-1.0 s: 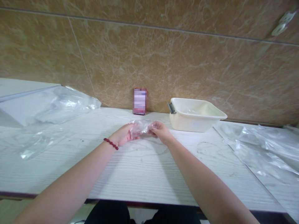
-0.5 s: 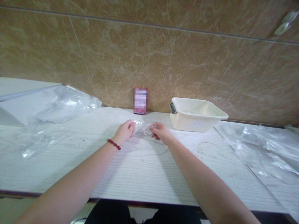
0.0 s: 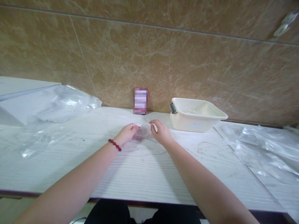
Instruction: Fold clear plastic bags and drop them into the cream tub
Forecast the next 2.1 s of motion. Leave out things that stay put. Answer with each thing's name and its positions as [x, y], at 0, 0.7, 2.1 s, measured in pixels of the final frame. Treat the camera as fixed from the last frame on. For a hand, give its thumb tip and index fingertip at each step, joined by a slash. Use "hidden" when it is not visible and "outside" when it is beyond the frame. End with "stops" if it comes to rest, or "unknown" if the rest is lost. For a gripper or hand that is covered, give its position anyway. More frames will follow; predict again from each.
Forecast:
left hand: [139, 126]/[140, 129] [136, 130]/[135, 131] [136, 130]/[134, 128]

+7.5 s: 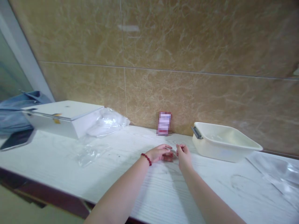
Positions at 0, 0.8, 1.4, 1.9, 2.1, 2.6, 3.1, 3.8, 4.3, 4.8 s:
clear plastic bag: hidden hidden hidden hidden hidden hidden [112, 116] [114, 114] [115, 115] [130, 119]
left hand: [170, 151]/[172, 149] [130, 132]/[131, 131] [114, 130]/[107, 119] [112, 128]/[111, 127] [113, 127]/[112, 125] [111, 119]/[107, 119] [113, 116]/[109, 115] [112, 112]/[110, 113] [113, 108]/[111, 110] unknown

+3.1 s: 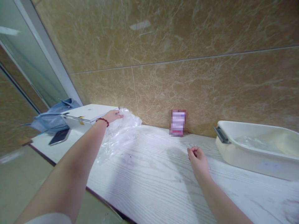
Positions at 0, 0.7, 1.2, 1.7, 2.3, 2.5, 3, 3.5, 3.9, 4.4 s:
clear plastic bag: [123, 117] [125, 115] [125, 115] [138, 119] [162, 127] [181, 149] [179, 155] [179, 148] [177, 146] [179, 166]
left hand: [123, 116]/[120, 116] [123, 113]/[121, 114] [123, 109]/[122, 111] unknown
right hand: [188, 148]/[190, 152] [188, 148]/[190, 152] [188, 148]/[190, 152] [188, 148]/[191, 151] [187, 149]/[187, 150] [193, 148]/[189, 147] [185, 150]/[185, 152] [190, 149]/[189, 151] [199, 151]/[194, 153] [192, 149]/[195, 148]

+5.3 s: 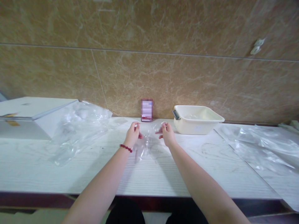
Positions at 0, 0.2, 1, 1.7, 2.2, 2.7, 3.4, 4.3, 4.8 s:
clear plastic bag: [149, 139] [151, 137] [149, 138] [148, 130] [149, 130] [150, 115] [149, 144] [158, 143] [156, 145]
left hand: [140, 126]/[140, 125] [143, 131]/[142, 125] [142, 130]/[142, 125] [135, 124]/[136, 121] [137, 120]/[136, 117] [138, 111]/[139, 111] [139, 156]/[140, 156] [165, 161]/[162, 140] unknown
right hand: [162, 124]/[162, 125] [164, 124]/[164, 125] [162, 132]/[162, 125] [162, 128]/[158, 127] [162, 117]/[160, 118] [163, 111]/[164, 115] [160, 159]/[157, 157] [171, 139]/[171, 139] [169, 137]/[169, 134]

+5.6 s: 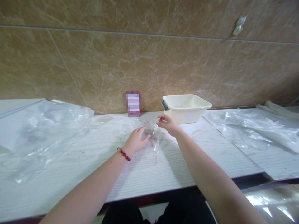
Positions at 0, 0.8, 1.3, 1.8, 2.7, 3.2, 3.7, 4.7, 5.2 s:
clear plastic bag: [148, 138] [152, 137] [151, 139] [151, 140] [150, 137] [149, 138] [141, 138] [140, 137] [145, 136]
left hand: [150, 137]/[148, 128] [156, 130]/[156, 127] [156, 127]/[155, 124] [157, 126]/[156, 125] [160, 143]/[157, 135] [164, 150]/[156, 136] [167, 160]/[155, 139] unknown
right hand: [158, 124]/[159, 118] [157, 129]/[157, 124] [157, 130]/[156, 125] [158, 126]/[159, 127] [163, 129]/[165, 129] [157, 123]/[156, 126] [139, 134]/[133, 131] [128, 130]/[125, 125] [163, 132]/[166, 134]

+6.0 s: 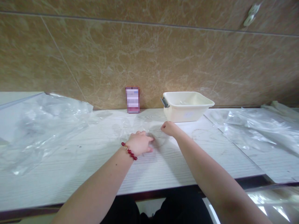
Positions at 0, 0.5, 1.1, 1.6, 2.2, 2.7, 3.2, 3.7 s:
clear plastic bag: [147, 133] [147, 133] [146, 135] [145, 136] [144, 136] [143, 137] [143, 135] [141, 134]
left hand: [152, 150]/[153, 141] [151, 128]/[151, 125] [148, 131]/[145, 131] [142, 136]/[144, 134] [141, 136]/[143, 134] [137, 136]/[138, 132] [146, 133]/[146, 130] [137, 138]/[138, 131]
right hand: [162, 128]/[163, 130] [158, 124]/[157, 124] [154, 127]/[152, 128] [153, 138]/[150, 133] [153, 143]/[148, 134] stops

